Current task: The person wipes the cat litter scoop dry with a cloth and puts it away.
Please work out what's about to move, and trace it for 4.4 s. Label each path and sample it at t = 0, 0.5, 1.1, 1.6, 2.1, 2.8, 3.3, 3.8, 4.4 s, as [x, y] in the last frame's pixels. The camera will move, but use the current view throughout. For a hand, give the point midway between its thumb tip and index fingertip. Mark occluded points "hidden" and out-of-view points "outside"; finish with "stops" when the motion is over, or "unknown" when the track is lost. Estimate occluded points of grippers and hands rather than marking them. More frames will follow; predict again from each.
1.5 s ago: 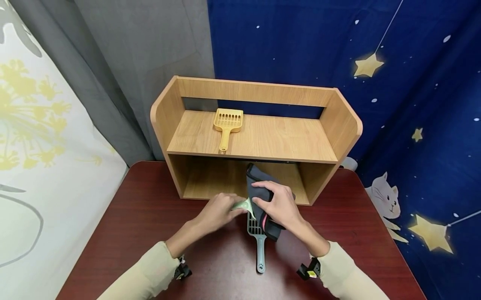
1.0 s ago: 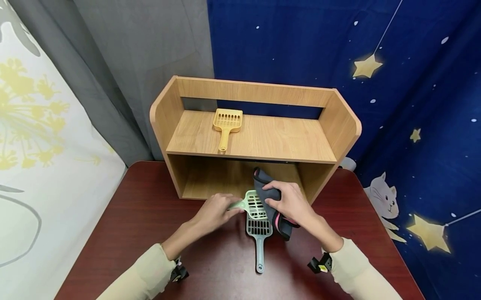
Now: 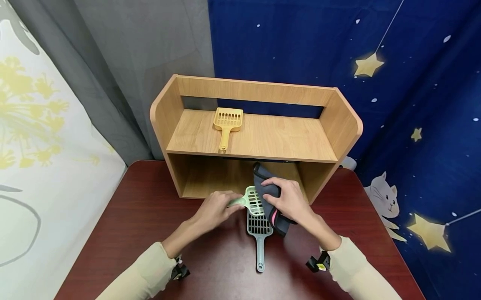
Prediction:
green litter scoop: [249, 201] [249, 201] [241, 193] [247, 193] [249, 191] [250, 191] [248, 192] [244, 190] [231, 182]
dark gray and pink cloth: [272, 198] [283, 196] [289, 206] [268, 213] [264, 216] [262, 216] [272, 210] [281, 208] [290, 209]
left hand: [239, 202] [234, 203] [226, 197] [235, 198] [238, 196] [239, 199] [236, 198] [229, 195] [219, 190]
right hand: [258, 191] [276, 184] [285, 196] [261, 211] [258, 213] [254, 215] [267, 207] [279, 199] [289, 199]

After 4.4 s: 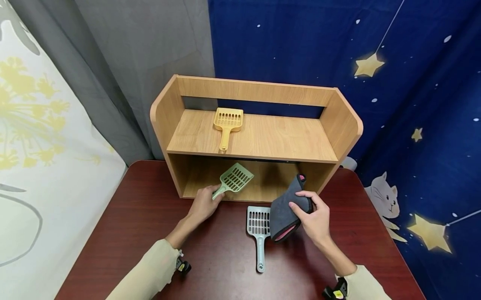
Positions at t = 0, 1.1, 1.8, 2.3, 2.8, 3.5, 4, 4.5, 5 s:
dark gray and pink cloth: [290, 209] [293, 211] [294, 211] [296, 211] [298, 209] [301, 205] stops
left hand: [219, 190] [219, 183] [223, 181] [220, 184] [237, 200] [252, 226] [254, 228] [247, 227] [242, 229]
right hand: [289, 199] [293, 201] [293, 201] [296, 201] [300, 202] [303, 195] stops

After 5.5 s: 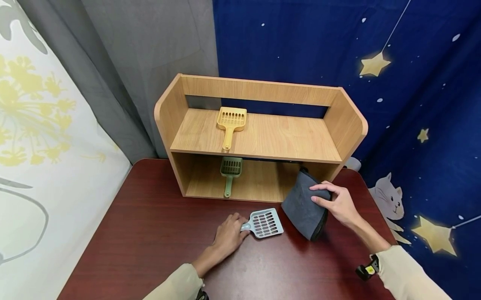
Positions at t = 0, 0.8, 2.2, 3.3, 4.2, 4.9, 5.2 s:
light blue litter scoop: [258, 225] [256, 220] [264, 216] [264, 215] [255, 204] stops
dark gray and pink cloth: [306, 205] [304, 198] [282, 195] [284, 196] [302, 198] [275, 206] [273, 204]
left hand: [244, 228] [242, 222] [250, 215] [250, 214] [240, 205] [249, 205] [250, 204]
right hand: [308, 194] [304, 192] [284, 194] [285, 191] [296, 187] [260, 195] [259, 193]

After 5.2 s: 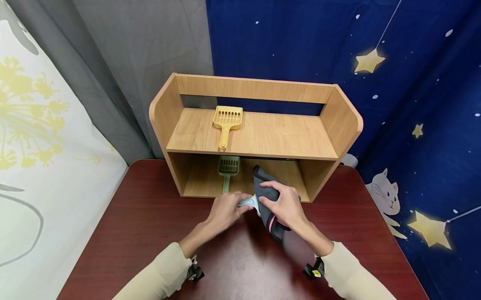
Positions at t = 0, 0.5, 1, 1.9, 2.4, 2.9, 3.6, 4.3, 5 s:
dark gray and pink cloth: [271, 203] [279, 201] [269, 202] [292, 193] [285, 191] [267, 197] [282, 196] [276, 197] [294, 206]
left hand: [247, 203] [245, 202] [247, 203] [237, 203] [240, 206] [244, 207] [238, 205] [239, 205] [230, 200]
right hand: [256, 192] [265, 190] [256, 192] [290, 183] [287, 182] [270, 186] [282, 182] [276, 185] [294, 191]

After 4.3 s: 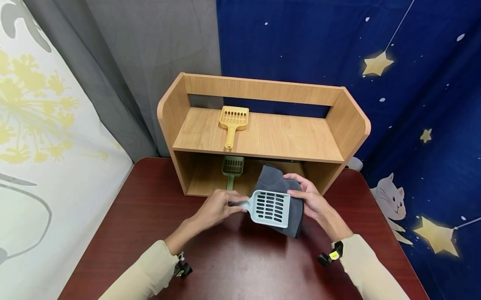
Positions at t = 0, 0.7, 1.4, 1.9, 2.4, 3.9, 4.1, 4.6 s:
light blue litter scoop: [260, 207] [251, 200] [253, 189] [258, 185] [253, 186] [256, 187] [258, 186] [260, 184]
dark gray and pink cloth: [280, 198] [299, 208] [289, 203] [269, 208] [287, 200] [303, 208] [308, 211] [327, 216]
left hand: [243, 206] [234, 200] [239, 192] [245, 189] [241, 190] [244, 192] [245, 191] [249, 191]
right hand: [281, 186] [298, 193] [283, 195] [261, 204] [281, 194] [303, 201] [309, 203] [329, 210]

